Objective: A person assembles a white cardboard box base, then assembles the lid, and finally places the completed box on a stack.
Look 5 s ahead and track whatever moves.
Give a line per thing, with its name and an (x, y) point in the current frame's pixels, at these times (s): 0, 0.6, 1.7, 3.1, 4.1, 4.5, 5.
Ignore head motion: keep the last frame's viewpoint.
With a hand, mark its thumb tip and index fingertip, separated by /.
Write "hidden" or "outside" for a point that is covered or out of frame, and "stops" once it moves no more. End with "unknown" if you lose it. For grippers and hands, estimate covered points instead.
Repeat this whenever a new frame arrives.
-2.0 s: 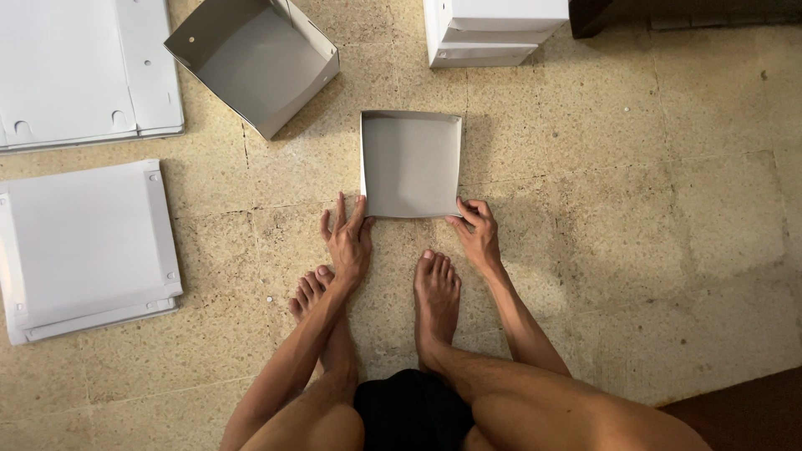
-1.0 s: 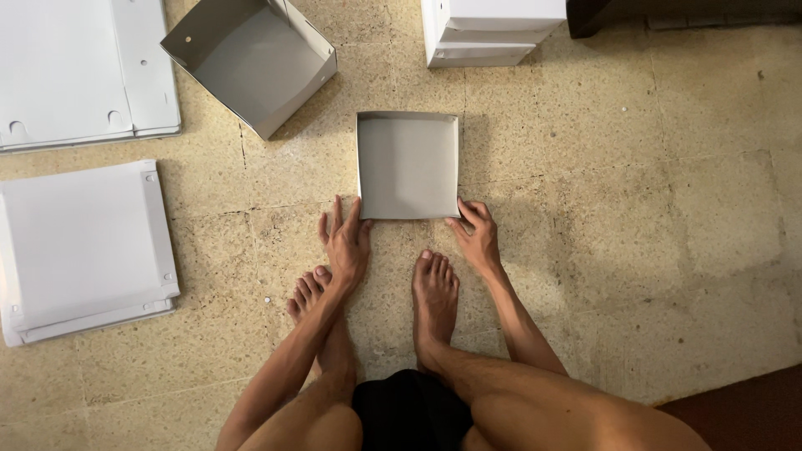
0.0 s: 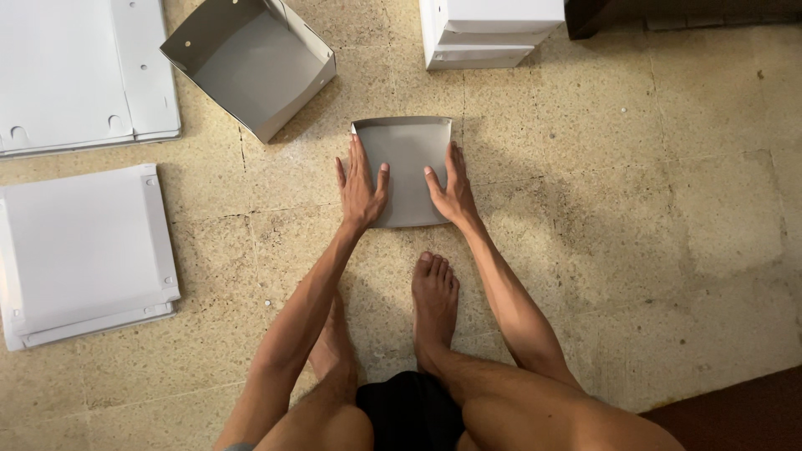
shallow white cardboard box lid: (403, 172) (403, 171) (408, 169) (338, 148) (382, 160) (398, 157) (348, 153)
deep cardboard box base with holes: (249, 65) (249, 65) (249, 65) (249, 65) (291, 99) (324, 154) hidden
left hand: (387, 163)/(358, 136) (387, 164)/(359, 136) (361, 125)/(361, 126) (356, 149)/(364, 138) (320, 169)/(330, 167) (343, 220)/(351, 205) (305, 199)/(292, 190)
right hand: (426, 170)/(449, 145) (426, 170)/(449, 144) (445, 122)/(441, 112) (394, 173)/(373, 175) (448, 166)/(433, 175) (458, 167)/(446, 175) (406, 169)/(412, 170)

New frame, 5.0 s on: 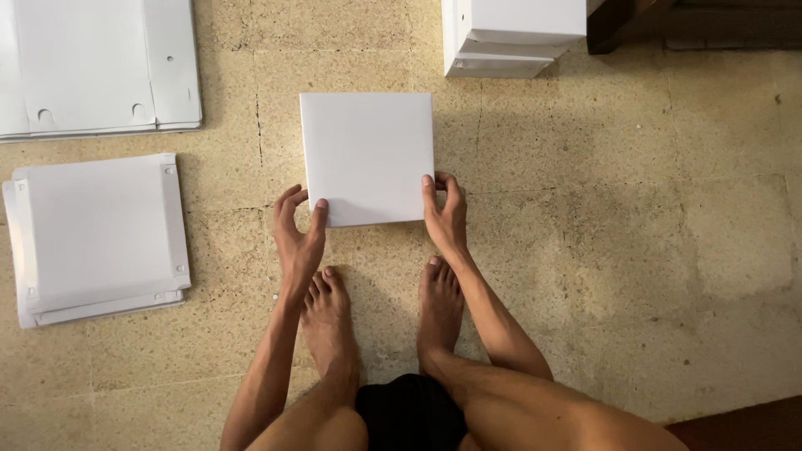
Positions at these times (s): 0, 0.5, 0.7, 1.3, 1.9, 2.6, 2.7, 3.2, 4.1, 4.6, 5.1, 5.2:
shallow white cardboard box lid: (368, 158) (366, 156) (370, 161) (372, 160) (372, 186) (374, 216) (373, 218) (376, 225) (380, 227) (383, 224) stops
left hand: (324, 201)/(311, 191) (319, 196)/(311, 189) (318, 198)/(314, 190) (326, 196)/(317, 189) (323, 176)/(299, 164) (330, 153)/(337, 156) (328, 151)/(341, 150) (344, 154)/(352, 142) (357, 155)/(361, 149) (374, 208)/(331, 164) (371, 214)/(321, 174) (371, 214)/(322, 175)
right hand: (424, 178)/(429, 178) (417, 177)/(424, 174) (421, 183)/(427, 182) (423, 185)/(426, 181) (430, 159)/(435, 160) (410, 156)/(419, 172) (404, 156)/(412, 173) (405, 169)/(416, 187) (413, 173)/(417, 182) (434, 182)/(434, 184) (425, 178)/(433, 175) (419, 193)/(432, 187)

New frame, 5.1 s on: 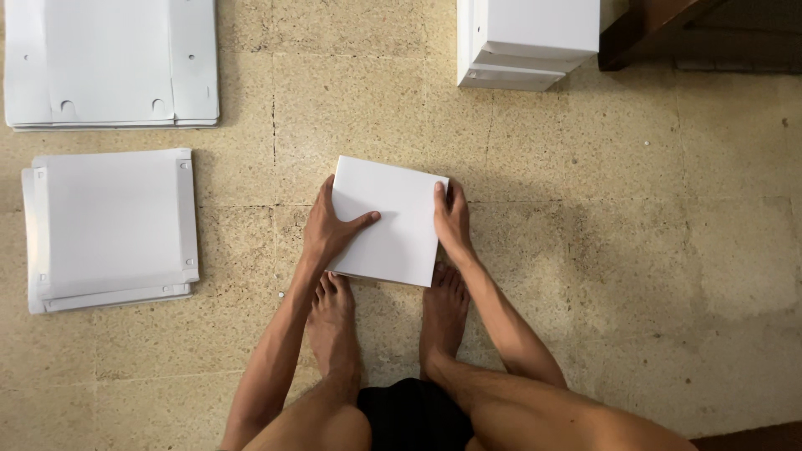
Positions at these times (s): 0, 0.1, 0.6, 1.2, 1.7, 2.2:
shallow white cardboard box lid: (387, 220) (388, 222) (384, 212) (374, 153) (376, 60) (393, 22)
deep cardboard box base with holes: hidden hidden hidden hidden (377, 88) (394, 53)
left hand: (380, 216)/(332, 174) (380, 216)/(333, 176) (362, 194)/(329, 179) (388, 211)/(387, 177) (388, 120)/(395, 84) (404, 82)/(410, 44)
right hand: (435, 183)/(442, 180) (428, 197)/(440, 192) (421, 207)/(431, 205) (444, 150)/(431, 152) (417, 222)/(423, 207) (417, 230)/(420, 212)

